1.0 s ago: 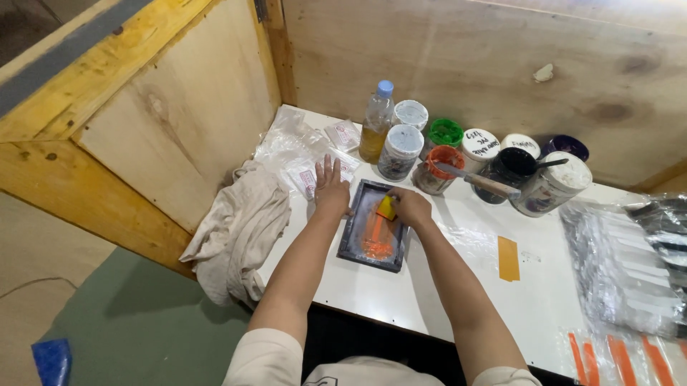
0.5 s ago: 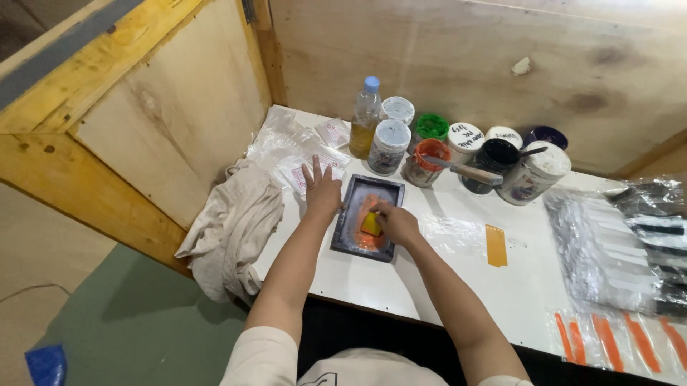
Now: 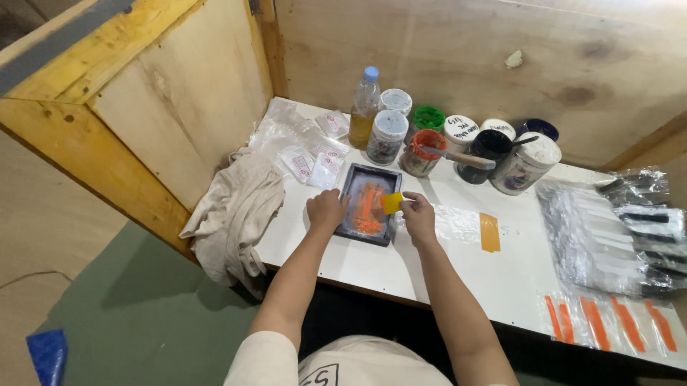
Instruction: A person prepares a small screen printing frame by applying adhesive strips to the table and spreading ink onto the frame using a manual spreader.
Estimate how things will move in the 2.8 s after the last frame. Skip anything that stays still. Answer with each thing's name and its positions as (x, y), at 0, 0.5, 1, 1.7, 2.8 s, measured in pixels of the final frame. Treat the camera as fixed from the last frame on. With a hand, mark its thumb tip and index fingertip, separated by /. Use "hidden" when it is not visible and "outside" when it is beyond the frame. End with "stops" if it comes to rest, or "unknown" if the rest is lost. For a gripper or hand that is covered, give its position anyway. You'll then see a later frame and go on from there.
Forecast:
small yellow ink spreader: (392, 203) (376, 204) (372, 209) (367, 223) (369, 230)
right hand: (403, 204)/(405, 194) (385, 203)/(380, 195) (380, 207)/(375, 202) (372, 225)/(369, 222) (415, 225)/(422, 214)

